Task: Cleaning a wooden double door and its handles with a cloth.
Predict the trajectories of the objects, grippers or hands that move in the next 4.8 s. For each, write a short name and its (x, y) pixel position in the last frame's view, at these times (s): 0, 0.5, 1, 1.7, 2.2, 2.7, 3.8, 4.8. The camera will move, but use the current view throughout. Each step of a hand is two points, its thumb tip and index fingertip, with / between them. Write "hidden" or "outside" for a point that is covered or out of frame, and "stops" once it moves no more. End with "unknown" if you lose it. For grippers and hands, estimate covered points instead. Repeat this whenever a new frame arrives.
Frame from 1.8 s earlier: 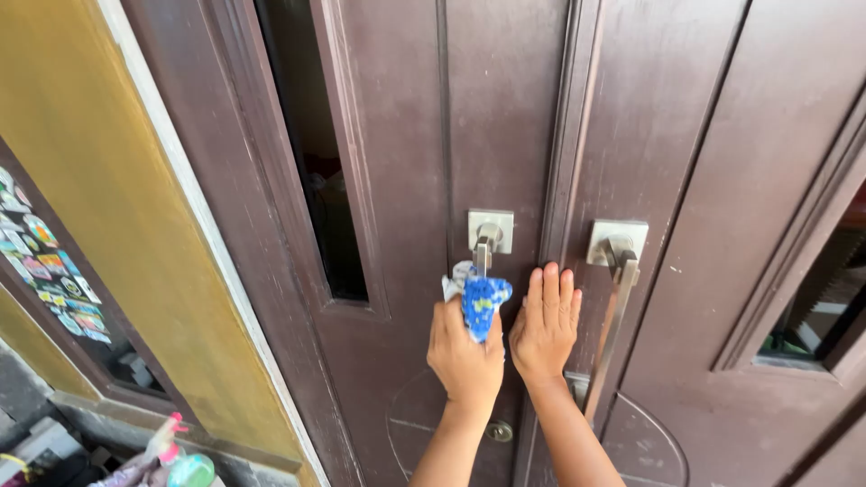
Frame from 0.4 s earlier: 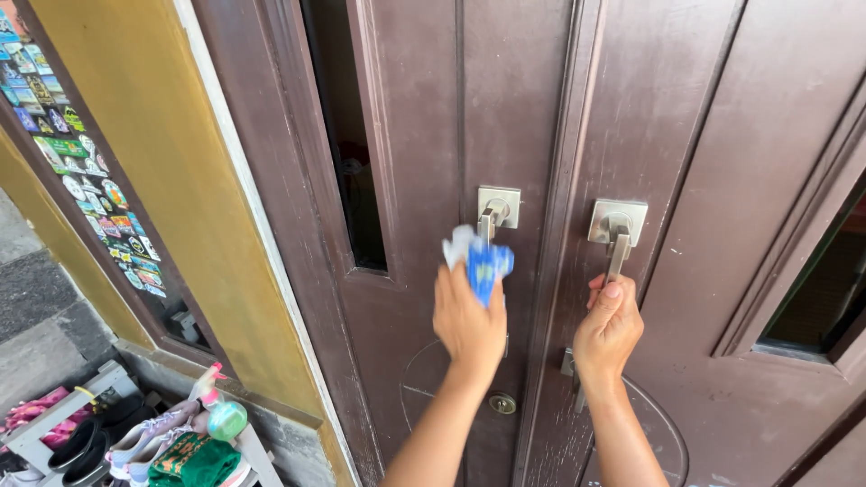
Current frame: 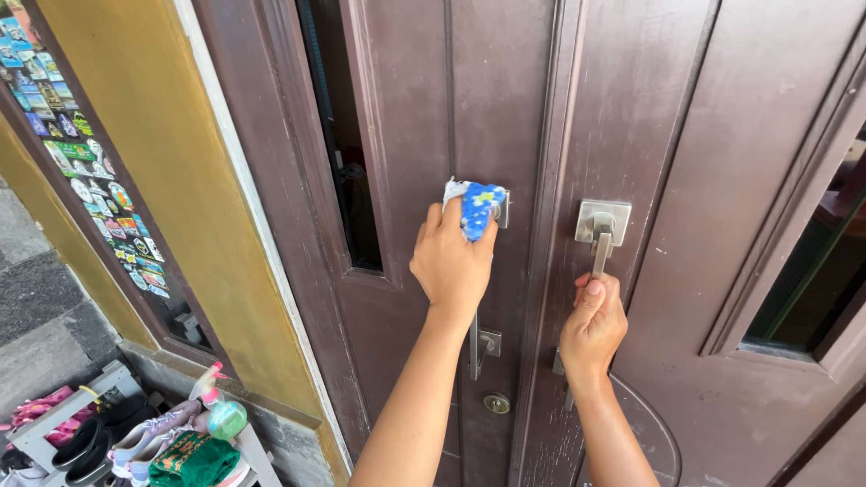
blue and white floral cloth: (476, 207) (485, 198) (506, 206) (482, 276) (479, 350) (483, 249) (486, 302) (482, 351)
left hand: (489, 215)/(462, 201) (493, 211)/(470, 198) (497, 218)/(489, 186) (501, 282)/(470, 269) (493, 361)/(467, 342) (498, 258)/(469, 243) (501, 309)/(475, 301) (470, 335)/(476, 343)

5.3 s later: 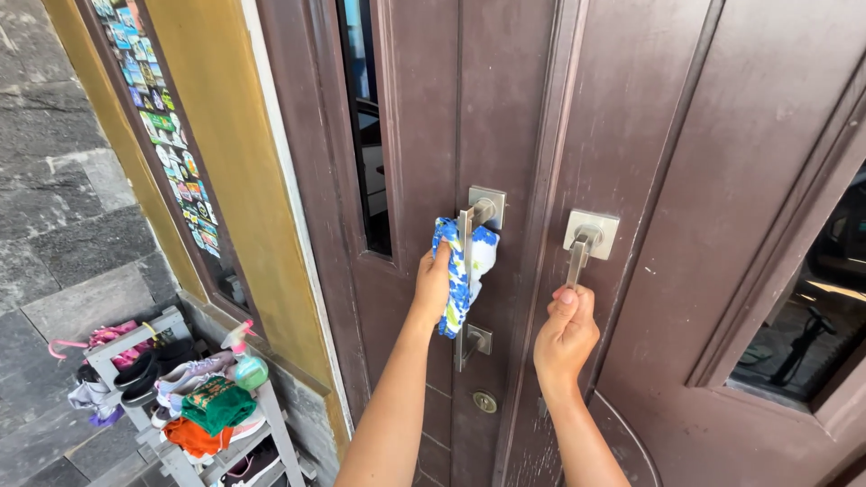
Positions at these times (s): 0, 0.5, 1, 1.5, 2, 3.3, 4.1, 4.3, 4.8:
blue and white floral cloth: (459, 271) (461, 327) (464, 262) (464, 301) (460, 312) (463, 279) (459, 342) (464, 300) (463, 299)
left hand: (444, 240)/(464, 248) (451, 296)/(468, 305) (445, 230)/(467, 236) (444, 270)/(466, 279) (444, 286)/(458, 299) (447, 252)/(459, 259) (446, 315)/(454, 326) (447, 274)/(457, 279) (448, 273)/(456, 278)

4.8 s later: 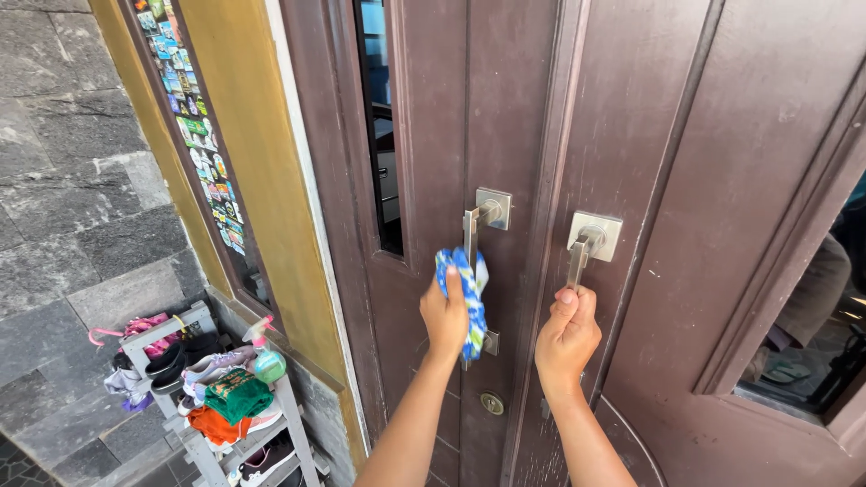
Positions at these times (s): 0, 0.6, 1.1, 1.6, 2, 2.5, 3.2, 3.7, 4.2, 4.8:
blue and white floral cloth: (465, 295) (464, 293) (466, 277) (464, 320) (467, 227) (462, 342) (465, 352) (463, 353) (457, 359) (467, 213)
left hand: (451, 268)/(459, 274) (448, 269)/(457, 273) (480, 283)/(458, 276) (477, 332)/(451, 315) (485, 237)/(449, 222) (476, 353)/(449, 339) (479, 355)/(455, 349) (480, 357)/(456, 351) (465, 368)/(450, 353) (492, 239)/(444, 209)

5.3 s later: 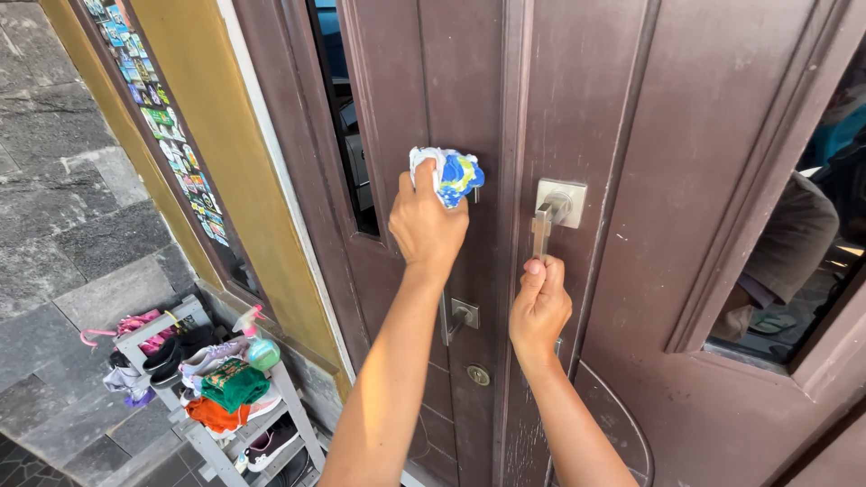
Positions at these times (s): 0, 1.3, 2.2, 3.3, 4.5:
blue and white floral cloth: (449, 174) (438, 199) (425, 223) (455, 327) (447, 331)
left hand: (455, 199)/(431, 160) (458, 201)/(424, 174) (440, 220)/(414, 194) (471, 331)/(441, 320) (453, 317)/(447, 312)

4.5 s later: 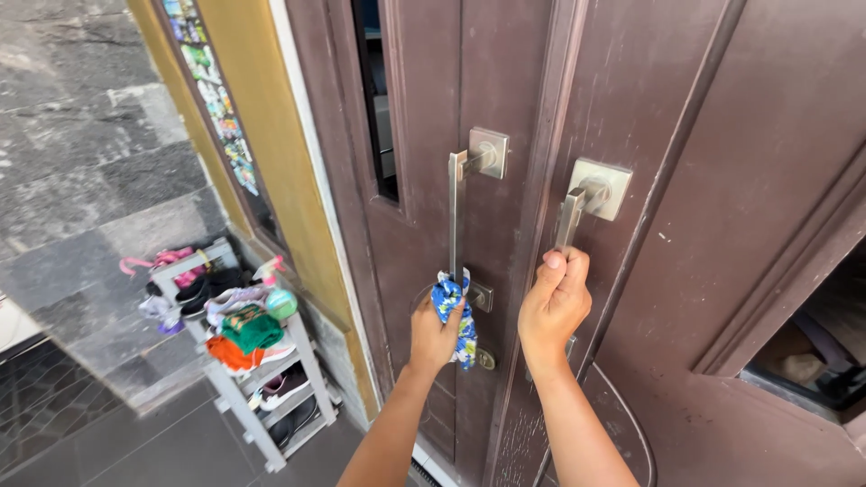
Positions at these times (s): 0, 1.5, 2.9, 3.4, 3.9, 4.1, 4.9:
blue and white floral cloth: (455, 311) (429, 256) (439, 303) (432, 233) (429, 305) (424, 284) (407, 300)
left hand: (463, 298)/(457, 292) (442, 232)/(451, 239) (444, 262)/(450, 289) (428, 187)/(456, 200) (433, 273)/(444, 294) (427, 252)/(441, 263) (416, 289)/(423, 284)
right hand: (557, 253)/(551, 259) (562, 269)/(554, 273) (552, 266)/(543, 275) (548, 272)/(540, 278) (542, 274)/(537, 279) (538, 276)/(534, 281) (518, 273)/(521, 278)

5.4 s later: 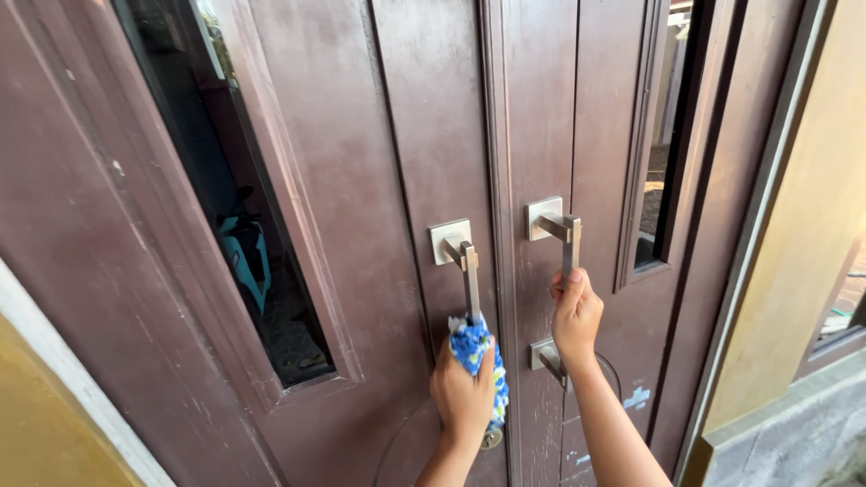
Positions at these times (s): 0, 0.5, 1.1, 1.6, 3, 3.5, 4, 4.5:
blue and white floral cloth: (479, 358) (513, 310) (553, 253) (560, 338) (594, 331) (630, 324) (640, 351) (638, 357)
right hand: (577, 271)/(557, 285) (572, 291)/(552, 289) (567, 359)/(552, 351) (602, 374)/(604, 365) (610, 308)/(645, 298) (651, 337)/(650, 316) (663, 345)/(653, 335) (661, 329)/(663, 309)

